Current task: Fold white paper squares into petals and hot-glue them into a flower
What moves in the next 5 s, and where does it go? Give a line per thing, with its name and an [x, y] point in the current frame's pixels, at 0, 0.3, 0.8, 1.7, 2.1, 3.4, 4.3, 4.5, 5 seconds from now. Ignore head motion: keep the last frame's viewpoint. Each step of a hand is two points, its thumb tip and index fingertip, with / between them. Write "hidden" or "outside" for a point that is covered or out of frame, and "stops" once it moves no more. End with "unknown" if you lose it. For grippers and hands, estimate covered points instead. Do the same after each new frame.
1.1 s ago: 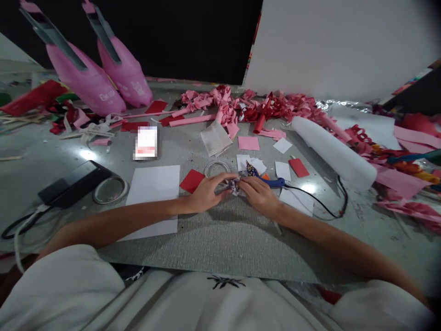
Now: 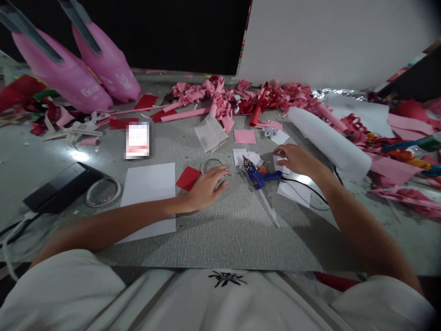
small white paper square: [281, 164] [282, 166] [232, 192] [228, 190] [227, 191] [228, 193] [232, 195] [231, 193] [229, 189]
left hand: [226, 182]/[232, 176] [227, 181]/[232, 174] [227, 185]/[232, 175] [225, 182]/[226, 181] [226, 184]/[226, 184] [225, 190]/[229, 191] [223, 194]/[228, 189] [222, 195]/[226, 192] [222, 191]/[225, 187]
right hand: [276, 161]/[274, 155] [275, 156]/[276, 155] [230, 187]/[231, 182] [236, 185]/[232, 184] [236, 190]/[229, 188] [237, 192]/[230, 191] [234, 190]/[229, 182] [235, 190]/[228, 182] [235, 191]/[238, 194]

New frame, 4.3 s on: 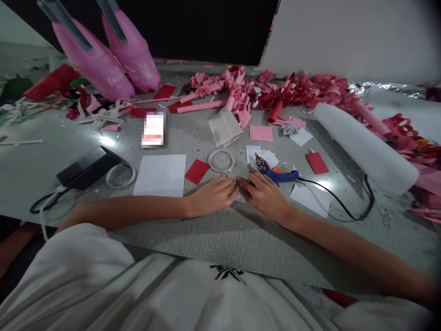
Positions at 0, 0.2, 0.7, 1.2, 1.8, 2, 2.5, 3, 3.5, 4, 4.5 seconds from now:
small white paper square: [240, 194] [239, 192] [237, 187] [238, 182] [237, 189] stops
left hand: [231, 191]/[236, 187] [230, 193]/[235, 190] [230, 188]/[233, 185] [226, 186]/[230, 184] [234, 187]/[241, 180] [233, 187]/[239, 179] [233, 184]/[230, 180] [234, 185]/[237, 183] [234, 186]/[239, 184] [235, 188]/[238, 187] [235, 188]/[239, 188]
right hand: [244, 189]/[238, 180] [244, 188]/[237, 180] [244, 190]/[246, 193] [243, 188]/[243, 182] [242, 189]/[244, 187] [243, 187]/[247, 190] [244, 185]/[246, 182] [245, 186]/[243, 186] [246, 186]/[243, 185] [247, 188]/[241, 186] [248, 190]/[238, 187]

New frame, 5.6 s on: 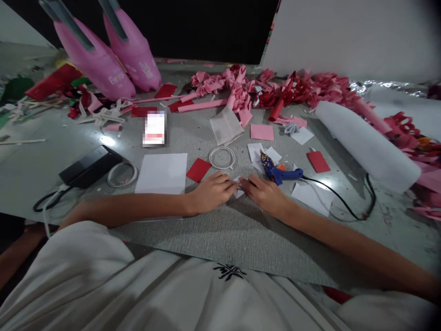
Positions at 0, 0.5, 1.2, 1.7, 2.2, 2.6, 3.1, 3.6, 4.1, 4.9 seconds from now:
small white paper square: [238, 188] [237, 184] [240, 177] [241, 179] [242, 176] [243, 179] [247, 182] [245, 182] [247, 182] [236, 169]
left hand: [233, 190]/[237, 187] [234, 183]/[237, 181] [235, 184]/[239, 171] [235, 182]/[237, 180] [238, 183]/[235, 179] [240, 181]/[240, 178] [240, 183]/[240, 188] [242, 185]/[237, 190] [240, 185]/[237, 190] [232, 176]/[236, 168]
right hand: [245, 189]/[239, 181] [245, 187]/[235, 175] [251, 183]/[243, 173] [248, 187]/[244, 177] [250, 185]/[245, 182] [250, 182]/[250, 174] [243, 187]/[243, 183] [243, 185]/[249, 194] [245, 187]/[253, 195] [261, 172]/[252, 161]

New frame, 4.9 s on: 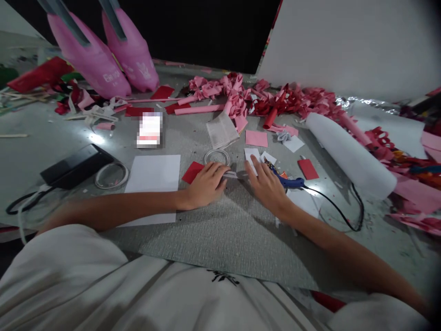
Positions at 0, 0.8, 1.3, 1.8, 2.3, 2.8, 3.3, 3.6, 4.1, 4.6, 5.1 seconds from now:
small white paper square: [231, 174] [238, 163] stops
small white paper square: [252, 159] [254, 164] [236, 191] stops
left hand: [227, 180]/[231, 172] [232, 186]/[237, 170] [231, 188]/[235, 184] [232, 189]/[233, 182] [232, 189]/[235, 185] [232, 190]/[236, 188] [232, 189]/[237, 187] [232, 189]/[235, 188] [232, 190]/[237, 187] [230, 191]/[236, 186] [227, 195]/[233, 191]
right hand: [255, 176]/[246, 166] [253, 184]/[243, 176] [243, 184]/[243, 180] [239, 186]/[238, 178] [241, 183]/[244, 182] [242, 184]/[241, 184] [241, 187]/[237, 186] [241, 187]/[237, 185] [239, 191]/[239, 189] stops

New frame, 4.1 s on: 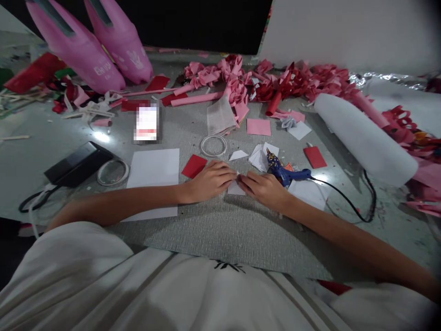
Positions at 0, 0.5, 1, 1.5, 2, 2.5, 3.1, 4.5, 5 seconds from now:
left hand: [233, 183]/[239, 179] [231, 183]/[238, 179] [229, 188]/[234, 183] [230, 185]/[236, 179] [230, 185]/[238, 182] [232, 185]/[237, 178] [232, 183]/[235, 176] [233, 185]/[237, 181] [223, 182]/[237, 179]
right hand: [241, 184]/[240, 182] [241, 182]/[243, 182] [241, 183]/[240, 181] [241, 183]/[239, 180] [242, 182]/[242, 183] [242, 182]/[240, 179] [239, 186]/[236, 178] [240, 185]/[240, 181] [241, 184]/[247, 188]

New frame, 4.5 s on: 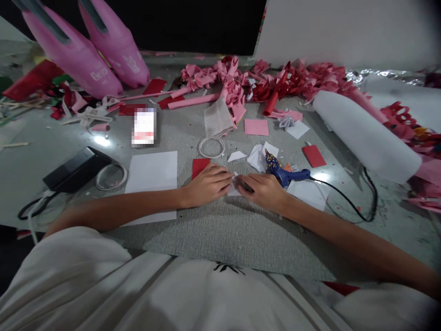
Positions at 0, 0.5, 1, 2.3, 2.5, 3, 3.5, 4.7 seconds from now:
small white paper square: [234, 186] [235, 185] [238, 173] [234, 184] stops
left hand: [232, 186]/[236, 182] [221, 184]/[235, 180] [224, 188]/[240, 179] [230, 183]/[235, 177] stops
right hand: [239, 186]/[239, 182] [240, 185]/[246, 189] [242, 181]/[240, 174] [241, 181]/[242, 175] [241, 181]/[242, 173] [242, 181]/[241, 177] [241, 183]/[237, 179] [242, 184]/[235, 182]

